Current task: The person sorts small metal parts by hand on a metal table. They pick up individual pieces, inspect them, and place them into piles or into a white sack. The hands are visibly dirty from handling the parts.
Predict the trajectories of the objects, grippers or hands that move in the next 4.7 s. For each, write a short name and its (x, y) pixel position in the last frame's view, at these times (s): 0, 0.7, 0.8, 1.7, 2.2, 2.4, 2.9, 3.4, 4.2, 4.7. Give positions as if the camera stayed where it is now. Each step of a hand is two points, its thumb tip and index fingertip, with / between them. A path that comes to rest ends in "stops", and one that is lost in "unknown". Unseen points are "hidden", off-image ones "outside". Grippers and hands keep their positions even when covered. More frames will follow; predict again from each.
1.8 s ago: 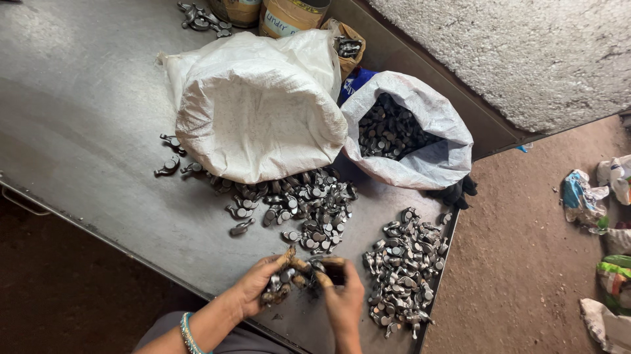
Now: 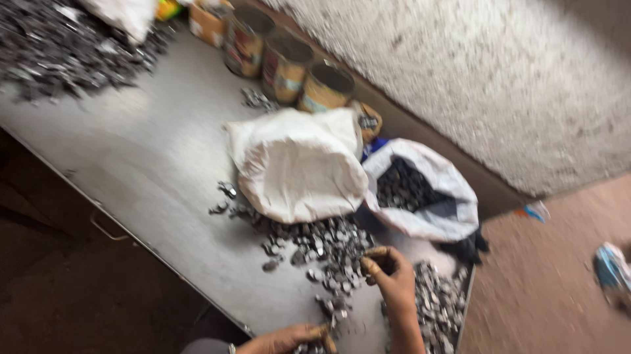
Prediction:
small curved metal lever: hidden (334, 325) (334, 325) (332, 340) (337, 346) (336, 348) outside hidden hidden hidden
small curved metal lever: hidden (349, 292) (349, 292) (349, 292) (349, 292) (349, 292) (349, 292) (348, 296) (355, 314) hidden
right hand: (364, 260)/(368, 255) (351, 318)/(355, 308) (355, 321)/(360, 311) (347, 348)/(356, 337) (351, 345)/(349, 334) (351, 345)/(348, 336) (352, 349)/(349, 345) (331, 325)/(344, 314) (358, 338)/(351, 336) (327, 321)/(335, 304)

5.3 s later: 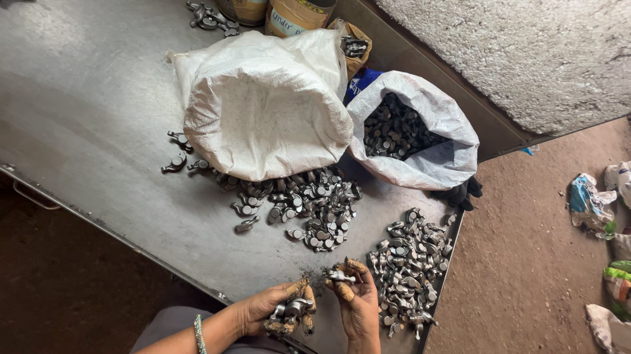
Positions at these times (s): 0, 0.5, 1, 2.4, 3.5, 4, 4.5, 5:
handful of small metal parts: (293, 309) (292, 310) (339, 234) hidden hidden hidden hidden hidden
small curved metal lever: hidden hidden hidden hidden (322, 279) (394, 281) hidden hidden
small curved metal lever: hidden hidden hidden hidden hidden hidden (331, 244) (327, 281)
left hand: (304, 283)/(309, 302) (303, 284)/(309, 302) (340, 199)/(350, 215) (224, 218)/(219, 155) (310, 280)/(308, 270) (297, 267)/(292, 259) (302, 272)/(295, 258) (314, 286)/(315, 268)
right hand: (344, 287)/(352, 265) (359, 282)/(356, 275) (394, 228)/(385, 230) (312, 203)/(319, 188) (327, 289)/(339, 270) (385, 277)/(396, 272) (328, 250)/(337, 240) (329, 291)/(335, 273)

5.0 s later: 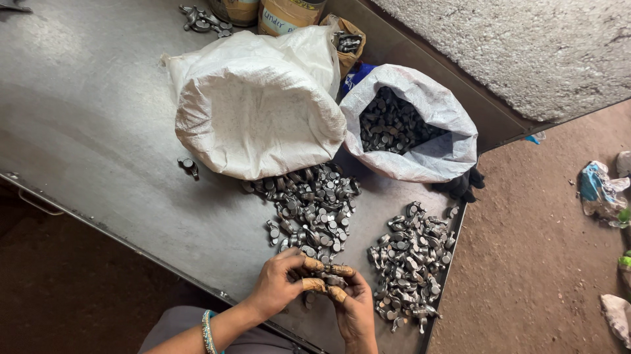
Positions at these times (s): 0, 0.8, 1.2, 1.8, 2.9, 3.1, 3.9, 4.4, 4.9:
small curved metal lever: (330, 278) (323, 276) (318, 277) (319, 277) (317, 279) (317, 279) (302, 289) (300, 279) hidden
left hand: (317, 283)/(318, 265) (310, 284)/(309, 271) (307, 290)/(298, 278) (309, 285)/(303, 276) (309, 289)/(302, 275) (314, 298)/(305, 281) (316, 301)/(298, 280) (310, 285)/(293, 275) (289, 257)/(295, 273)
right hand: (333, 288)/(339, 269) (333, 284)/(336, 266) (329, 276)/(329, 262) (330, 277)/(326, 265) (322, 286)/(333, 270) (323, 284)/(330, 268) (317, 281)/(323, 259) (330, 281)/(327, 269) (321, 286)/(327, 281)

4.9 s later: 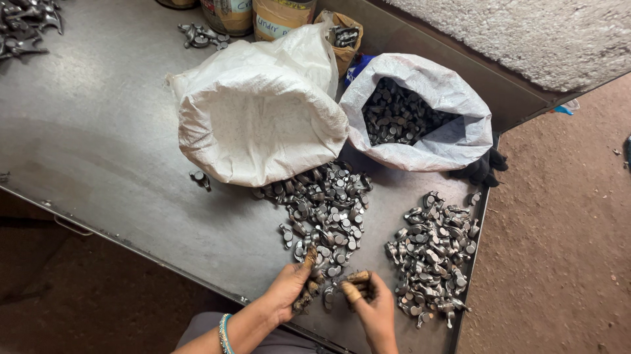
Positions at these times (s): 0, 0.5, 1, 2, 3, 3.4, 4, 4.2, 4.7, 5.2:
small curved metal lever: (328, 296) (346, 283) (370, 283) hidden hidden hidden hidden hidden hidden hidden
small curved metal lever: hidden hidden hidden (334, 273) (402, 255) hidden hidden hidden hidden hidden
small curved metal lever: hidden hidden hidden hidden hidden (345, 266) (367, 275) (366, 274) (362, 275) (331, 284)
few small metal parts: (310, 288) (301, 269) (304, 275) (303, 281) (306, 283) (305, 282) (306, 282) (306, 283) (305, 282) (314, 290)
left hand: (310, 257)/(318, 273) (303, 248)/(308, 248) (305, 252)/(308, 251) (309, 257)/(313, 259) (311, 260)/(315, 264) (309, 259)/(314, 265) (313, 260)/(318, 265) (311, 260)/(317, 265) (312, 260)/(317, 266) (319, 262)/(328, 267)
right hand: (344, 285)/(350, 279) (342, 291)/(354, 275) (374, 290)/(376, 270) (341, 281)/(340, 265) (398, 271)/(397, 252) (341, 274)/(348, 258) (375, 281)/(372, 260) (373, 281)/(370, 262) (366, 284)/(372, 268) (345, 275)/(349, 261)

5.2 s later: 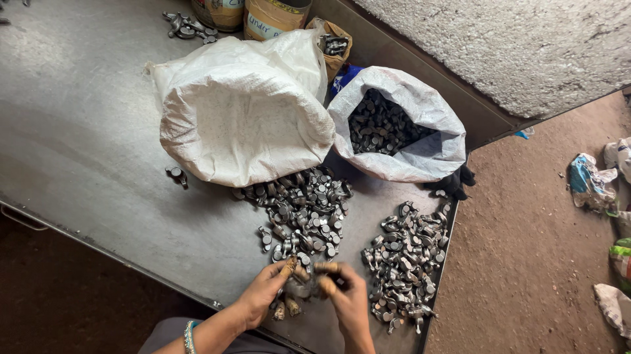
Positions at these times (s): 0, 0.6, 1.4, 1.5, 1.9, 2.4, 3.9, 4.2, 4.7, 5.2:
small curved metal lever: hidden (331, 273) (324, 283) (323, 281) (320, 285) (386, 253) hidden hidden hidden hidden
few small metal parts: (287, 295) (286, 281) (290, 283) (289, 283) (289, 297) (283, 279) (282, 279) (279, 276) (278, 276) (283, 281)
left hand: (293, 267)/(302, 271) (278, 256)/(297, 263) (314, 293)/(305, 282) (312, 289)/(305, 283) (307, 280)/(303, 280) (302, 277)/(301, 274) (295, 275)/(294, 268) (292, 274)/(291, 269) (294, 275)/(293, 268) (304, 281)/(299, 275)
right hand: (318, 280)/(323, 266) (327, 280)/(335, 269) (332, 289)/(338, 271) (331, 288)/(336, 272) (335, 286)/(333, 275) (381, 262)/(377, 254) (343, 288)/(339, 273) (381, 255)/(382, 238) (328, 262)/(338, 249) (330, 281)/(328, 269)

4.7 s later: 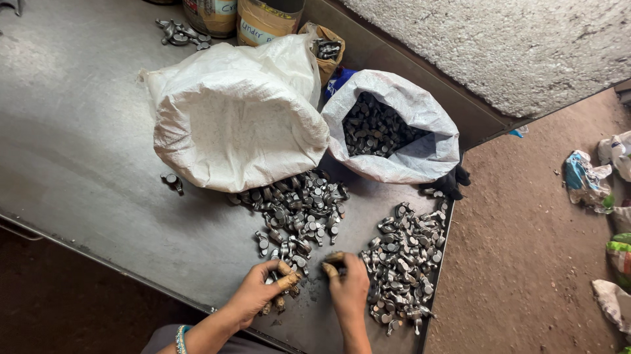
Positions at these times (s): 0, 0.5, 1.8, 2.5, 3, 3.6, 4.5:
small curved metal lever: hidden (316, 282) hidden (378, 188) stops
few small metal parts: (276, 280) (281, 285) (280, 290) (282, 298) (284, 300) (283, 303) (272, 290)
left hand: (293, 279)/(291, 272) (303, 284)/(297, 279) (293, 275)/(293, 280) (301, 282)/(300, 277) (303, 284)/(299, 279) (299, 283)/(301, 287) (281, 269)/(284, 274)
right hand: (327, 264)/(336, 252) (329, 284)/(326, 272) (308, 254)/(316, 235) (317, 294)/(328, 270) (322, 290)/(327, 271) (325, 284)/(328, 273) (306, 259)/(312, 247)

